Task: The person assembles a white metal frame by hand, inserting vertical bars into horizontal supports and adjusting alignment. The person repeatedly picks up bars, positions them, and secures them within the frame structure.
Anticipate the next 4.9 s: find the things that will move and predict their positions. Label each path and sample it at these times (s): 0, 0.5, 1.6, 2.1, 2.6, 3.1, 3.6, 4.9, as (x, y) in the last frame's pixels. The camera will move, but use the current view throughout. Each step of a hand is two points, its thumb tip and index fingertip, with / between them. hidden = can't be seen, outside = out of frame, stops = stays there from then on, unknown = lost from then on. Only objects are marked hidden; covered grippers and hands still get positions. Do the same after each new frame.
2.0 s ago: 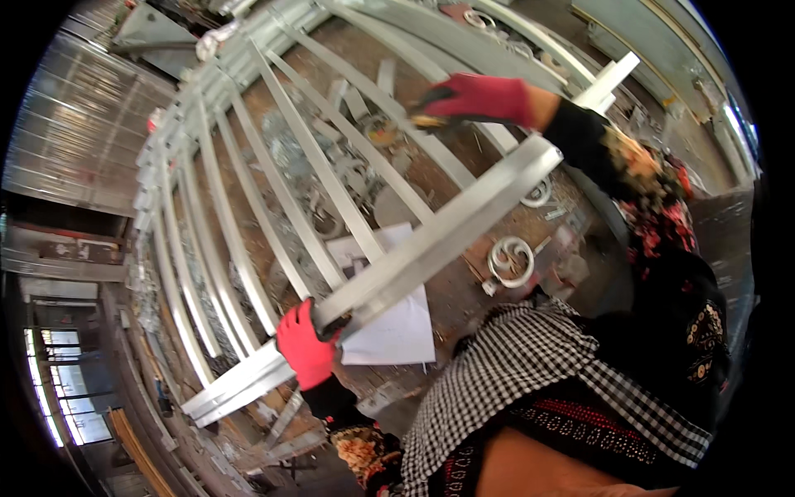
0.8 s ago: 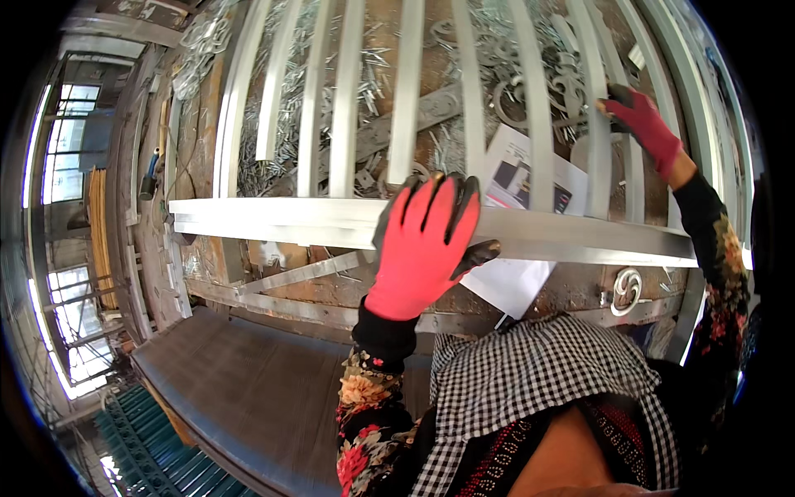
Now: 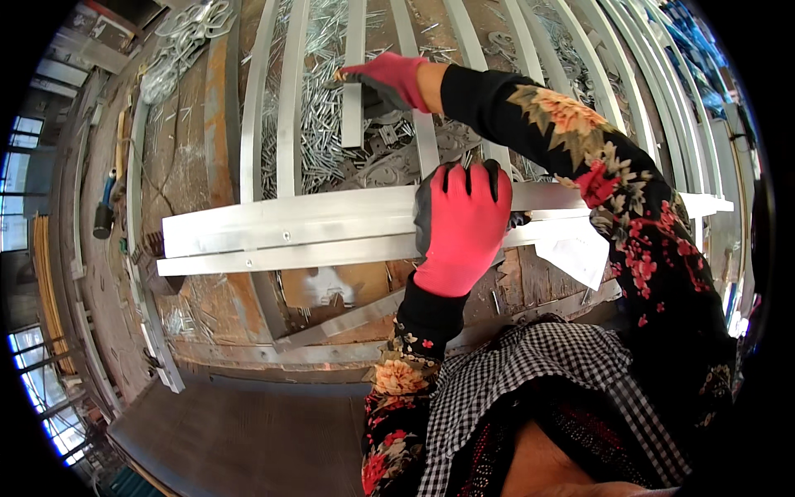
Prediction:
white metal rail with square holes: (522, 196) (501, 180) (538, 170) (529, 185) (549, 182) (506, 188) (507, 201) (523, 182)
white square metal bar: (356, 31) (366, 55) (369, 16) (375, 40) outside (359, 27) (369, 44) (368, 37)
left hand: (502, 213)/(504, 165) (529, 175)/(532, 154) (541, 169)/(543, 146) (536, 172)/(543, 153) (520, 202)/(527, 154) (328, 232)/(305, 157) (311, 223)/(304, 177) (334, 213)/(317, 149)
right hand: (355, 67)/(362, 76) (357, 76)/(351, 90) (360, 71)/(366, 88) (352, 96)/(388, 106) (349, 100)/(376, 107) (328, 87)/(347, 109) (345, 91)/(364, 109) (348, 106)/(371, 123)

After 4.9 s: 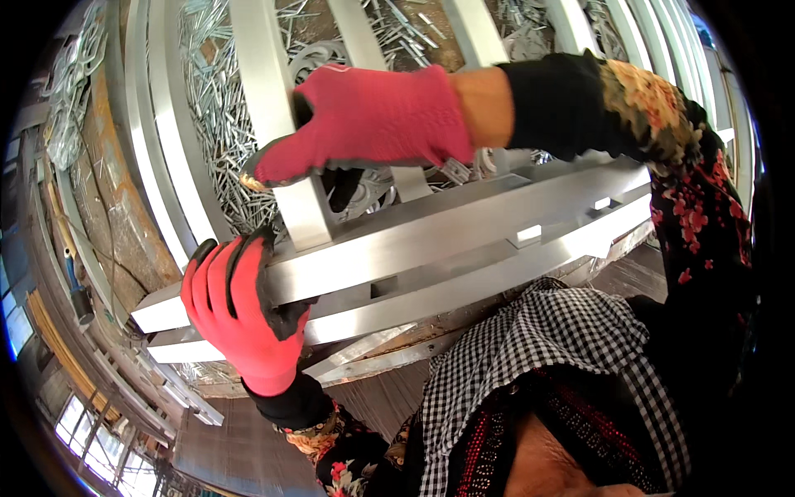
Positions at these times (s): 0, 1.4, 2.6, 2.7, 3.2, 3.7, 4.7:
white metal rail with square holes: (522, 211) (718, 132) (677, 78) (678, 80) (682, 80) (696, 78) (686, 111)
white square metal bar: hidden hidden (669, 7) (670, 7) (672, 8) hidden (686, 42)
left hand: (307, 285)/(257, 236) (712, 151)/(725, 136) (678, 85)/(682, 69) (679, 87)/(683, 72) (680, 92)/(683, 71) (692, 92)/(696, 71) (688, 114)/(692, 101)
right hand: (270, 176)/(308, 160) (732, 181)/(727, 172) (667, 42)/(663, 39) (668, 36)/(664, 35) (669, 39)/(661, 37) (682, 39)/(674, 40) (728, 224)/(724, 220)

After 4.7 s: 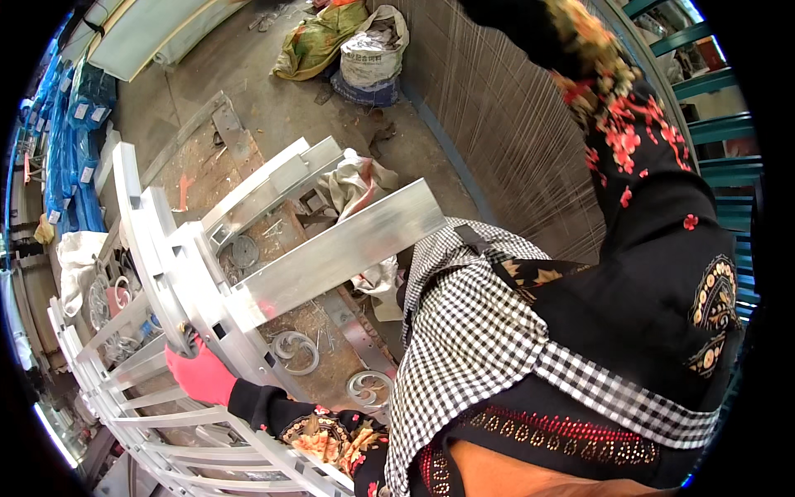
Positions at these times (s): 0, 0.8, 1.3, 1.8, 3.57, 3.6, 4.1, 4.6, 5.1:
white metal rail with square holes: (217, 398) (248, 421) (213, 399) (128, 362) (82, 374) (81, 374) (82, 375) (103, 394) (92, 428)
white square metal bar: (118, 326) (118, 326) (118, 326) (118, 326) (66, 266) (63, 263) (55, 257) stops
left hand: (195, 332)/(172, 338) (206, 373)/(186, 379) (202, 404)/(208, 414) (143, 297)/(167, 329) (85, 308)/(102, 341) (84, 308)/(102, 340) (85, 309)/(101, 339) (105, 316)/(124, 349) (95, 328)/(111, 365)
right hand: outside/(296, 11) (336, 10)/(331, 17) (156, 51)/(150, 62) (94, 174)/(98, 192) (76, 279)/(80, 293) (71, 277)/(75, 291) (67, 275)/(70, 287) (78, 285)/(86, 295) (75, 271)/(102, 287)

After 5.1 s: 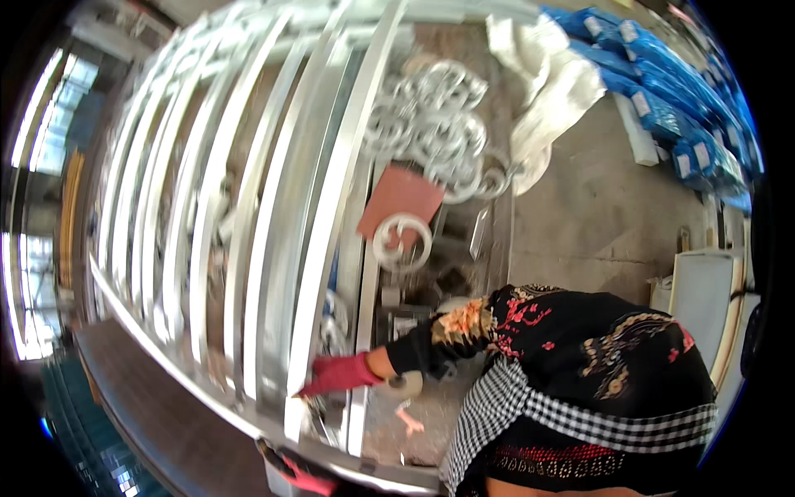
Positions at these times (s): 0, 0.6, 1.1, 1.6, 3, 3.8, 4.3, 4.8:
white metal rail with square holes: (186, 385) (153, 389) (214, 400) (214, 395) (188, 412) (181, 394) (196, 392) (184, 382)
white square metal bar: (335, 180) (321, 171) (321, 277) (349, 338) stops
white square metal bar: (276, 180) (276, 180) (276, 180) (276, 180) (298, 243) (280, 318) stops
white square metal bar: (242, 186) (242, 186) (242, 186) (242, 186) (242, 186) (207, 248) (226, 286) (224, 289)
left hand: (280, 447)/(261, 440) (270, 422)/(252, 414) (285, 433)/(269, 428) (265, 418)/(245, 422) (258, 459)/(241, 462) (245, 439)/(227, 437) (254, 440)/(233, 436) (223, 412)/(211, 415)
right hand: (309, 404)/(307, 382) (315, 124)/(307, 147) (330, 156)/(327, 170) (281, 321)/(254, 303) (279, 388)/(274, 382) (221, 333)/(210, 327) (229, 313)/(217, 302) (227, 318)/(216, 308)

